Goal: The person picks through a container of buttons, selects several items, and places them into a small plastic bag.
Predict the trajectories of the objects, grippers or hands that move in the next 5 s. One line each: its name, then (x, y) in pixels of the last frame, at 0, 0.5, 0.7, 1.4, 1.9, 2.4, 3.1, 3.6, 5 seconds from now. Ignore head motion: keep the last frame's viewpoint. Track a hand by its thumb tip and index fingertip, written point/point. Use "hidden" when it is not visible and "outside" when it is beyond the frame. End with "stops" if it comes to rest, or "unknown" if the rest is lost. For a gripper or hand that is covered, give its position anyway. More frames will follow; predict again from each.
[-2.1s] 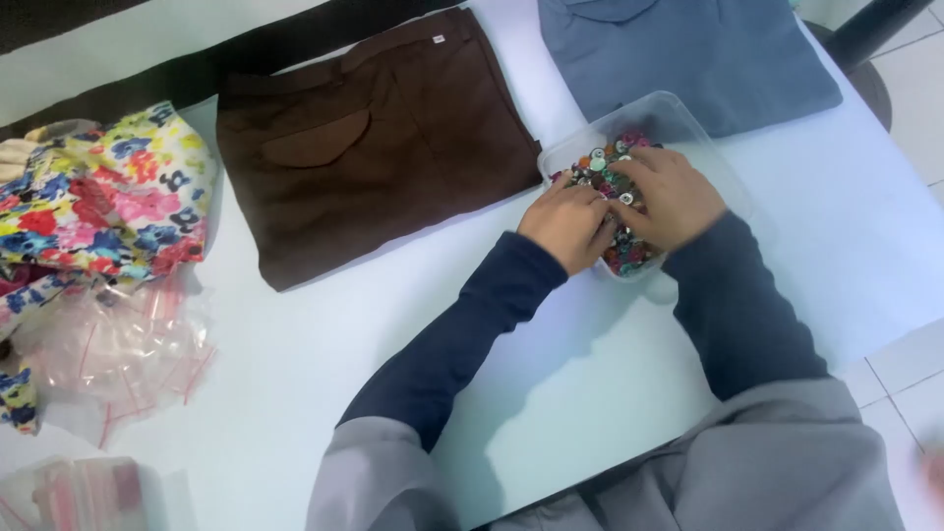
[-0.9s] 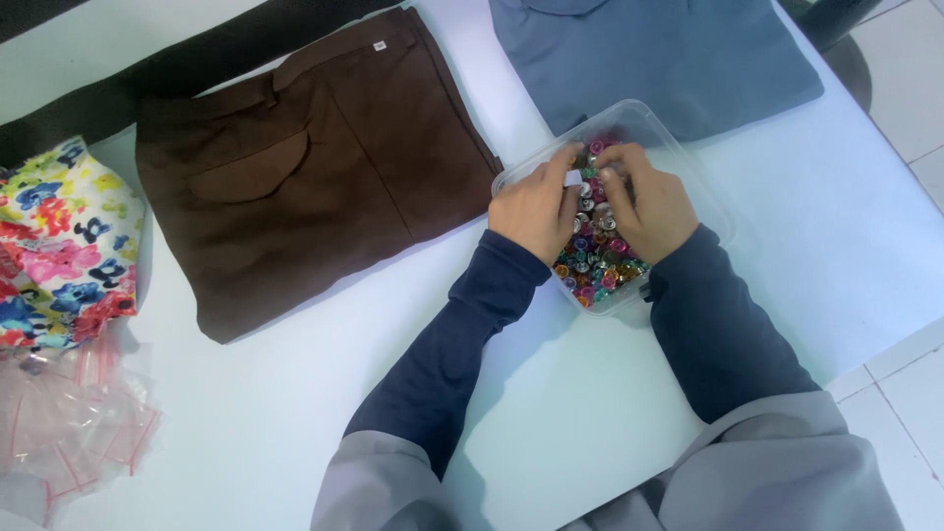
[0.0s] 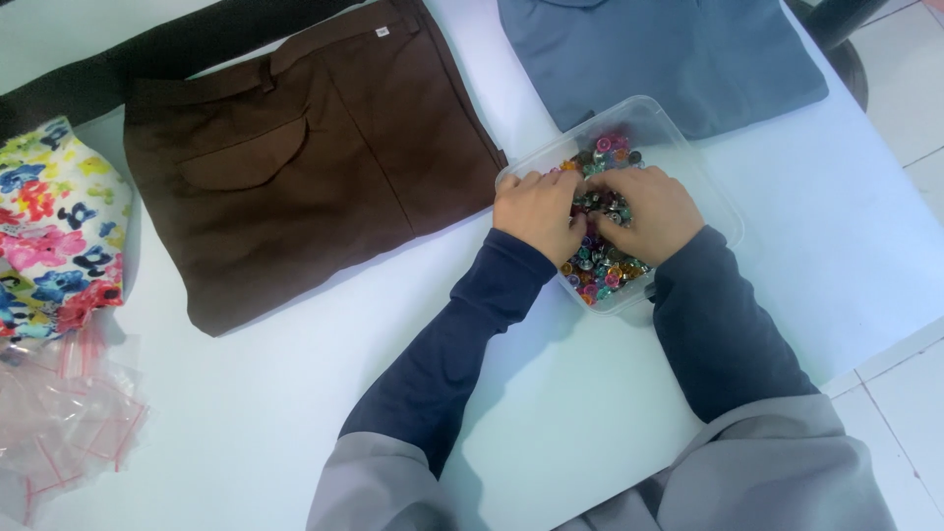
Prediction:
left hand: (580, 213)/(576, 190) (574, 216)/(572, 211) (576, 219)/(572, 205) (573, 192)/(570, 178) (576, 231)/(574, 222) (569, 202)/(563, 206) (572, 224)/(564, 226) (567, 226)/(562, 225) (594, 196)/(597, 181)
right hand: (594, 214)/(585, 186) (609, 183)/(616, 183) (604, 188)/(603, 175) (617, 178)/(614, 154) (602, 225)/(591, 191) (614, 202)/(605, 188) (591, 235)/(594, 212) (600, 215)/(595, 194) (604, 181)/(613, 168)

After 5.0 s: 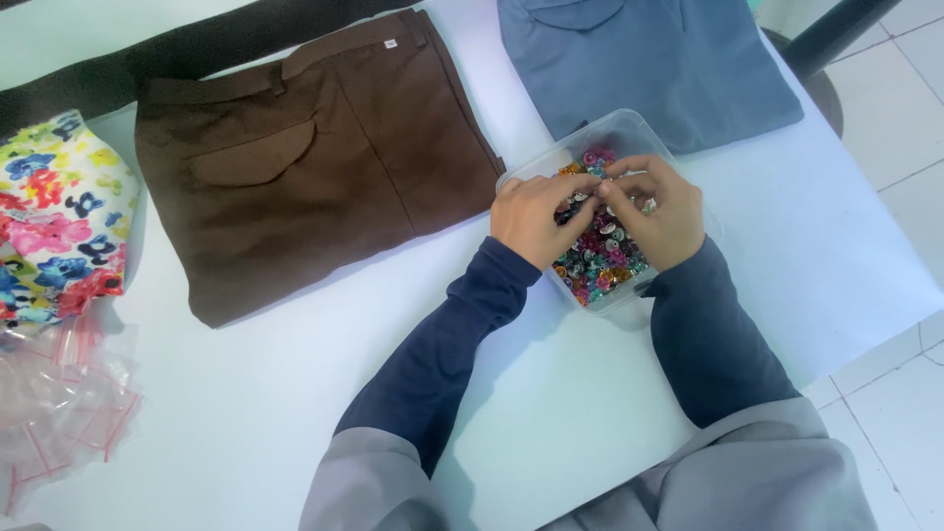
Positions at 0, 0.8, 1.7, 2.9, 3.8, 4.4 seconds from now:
small translucent purple button: (600, 183) (451, 327) (445, 278) (440, 286) stops
left hand: (591, 198)/(595, 184) (441, 329)/(443, 331) (439, 292)/(432, 270) (573, 247)/(566, 215) (562, 206)/(563, 206) (571, 209)/(569, 201)
right hand: (601, 185)/(609, 173) (458, 330)/(453, 326) (450, 288)/(447, 274) (567, 264)/(563, 216) (597, 195)/(590, 188) (586, 197)/(588, 190)

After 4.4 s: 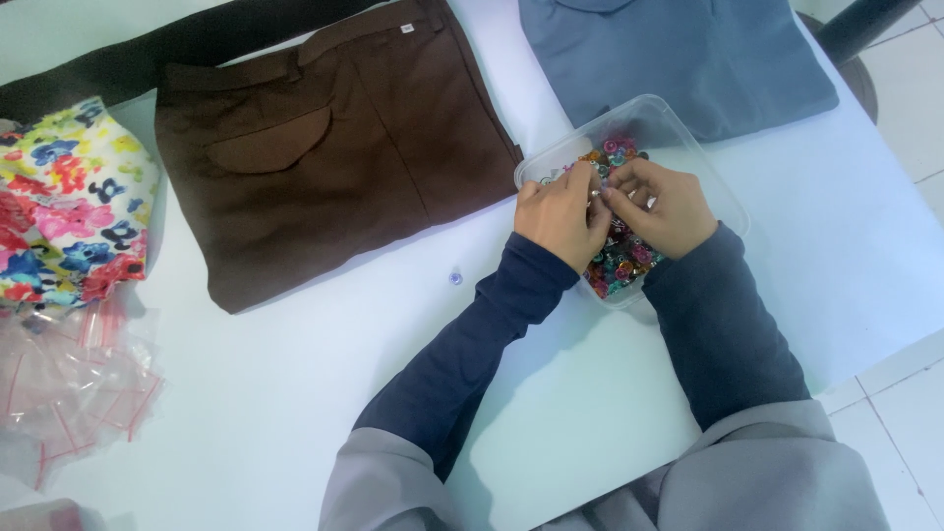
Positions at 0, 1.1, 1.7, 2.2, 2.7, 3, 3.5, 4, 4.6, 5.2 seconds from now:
small translucent purple button: (603, 189) (507, 325) (457, 297) (425, 279) (418, 291) stops
left hand: (593, 200)/(592, 192) (499, 330)/(503, 327) (440, 321)/(440, 318) (418, 288)/(421, 279) (424, 296)/(423, 282) (427, 300)/(424, 282) (428, 308)/(421, 285) (595, 262)/(588, 245) (578, 216)/(574, 226) (597, 202)/(588, 197)
right hand: (609, 188)/(611, 181) (512, 326)/(512, 320) (465, 314)/(459, 271) (451, 289)/(447, 263) (450, 288)/(445, 274) (448, 291)/(442, 263) (463, 310)/(454, 286) (595, 255)/(600, 215) (616, 221)/(611, 194) (638, 181)/(622, 169)

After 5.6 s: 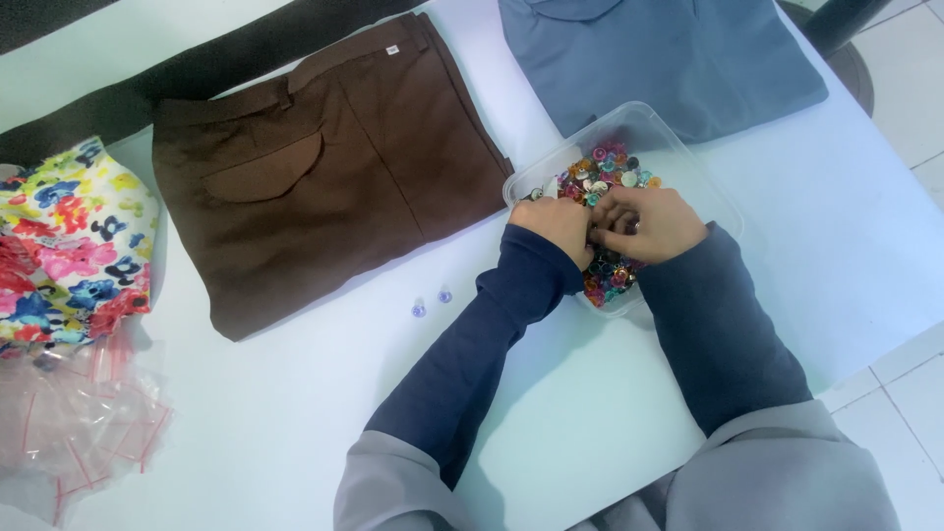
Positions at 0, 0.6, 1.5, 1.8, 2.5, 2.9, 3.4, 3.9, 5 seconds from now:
small translucent purple button: hidden hidden (502, 321) (437, 355) (388, 312) (385, 312) (392, 316) (384, 317) (387, 324)
left hand: (577, 247)/(570, 242) (581, 221)/(569, 234) (497, 323)/(492, 327) (436, 364)/(430, 361) (391, 321)/(379, 321) (385, 321)/(373, 316) (391, 324)/(391, 316) (385, 325)/(385, 312) (476, 338)/(476, 320)
right hand: (594, 235)/(597, 216) (602, 225)/(601, 215) (507, 324)/(504, 315) (440, 359)/(435, 355) (439, 296)/(435, 281) (440, 294)/(437, 282) (417, 328)/(399, 307) (418, 332)/(405, 314) (574, 277)/(572, 289)

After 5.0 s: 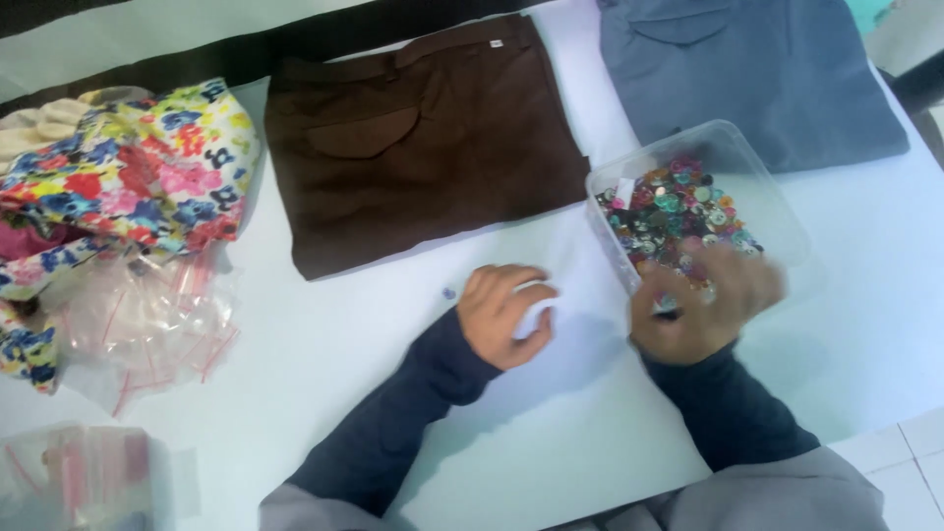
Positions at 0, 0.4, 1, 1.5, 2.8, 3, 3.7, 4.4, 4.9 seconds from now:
small translucent purple button: hidden hidden hidden hidden (642, 232) (576, 300) (519, 302) (523, 290) (521, 292)
left hand: (550, 312)/(556, 294) (656, 267)/(649, 273) (652, 250)/(647, 240) (649, 270)/(637, 276) (641, 246)/(643, 237) (576, 302)/(573, 305) (508, 305)/(507, 300) (480, 285)/(473, 267) (477, 283)/(473, 270)
right hand: (657, 270)/(653, 280) (688, 250)/(672, 240) (674, 256)/(672, 242) (671, 281)/(670, 254) (648, 247)/(661, 230) (580, 310)/(580, 299) (515, 304)/(511, 293) (523, 290)/(517, 276) (517, 297)/(509, 281)

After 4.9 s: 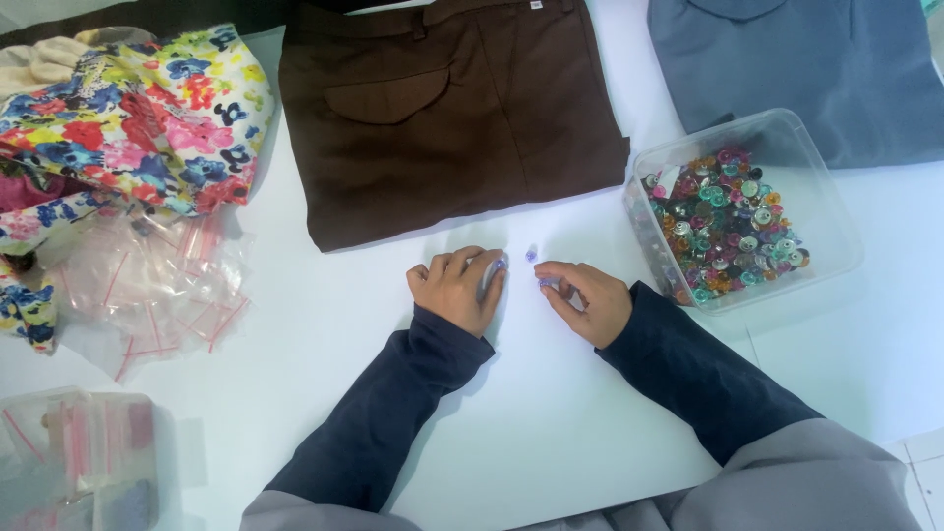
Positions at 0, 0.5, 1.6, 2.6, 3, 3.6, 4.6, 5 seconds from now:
small button: hidden hidden hidden hidden hidden hidden (729, 195) (688, 235)
left hand: (499, 269)/(495, 256) (502, 275)/(496, 252) (683, 255)/(674, 268) (701, 207)/(691, 210) (707, 196)/(711, 168) (679, 216)/(684, 219) (721, 204)/(733, 178) (689, 245)/(685, 247)
right hand: (542, 287)/(535, 270) (557, 287)/(555, 271) (681, 278)/(685, 256) (725, 223)/(731, 190) (764, 192)/(757, 185) (749, 220)/(746, 209) (735, 200)/(736, 185) (689, 247)/(697, 228)

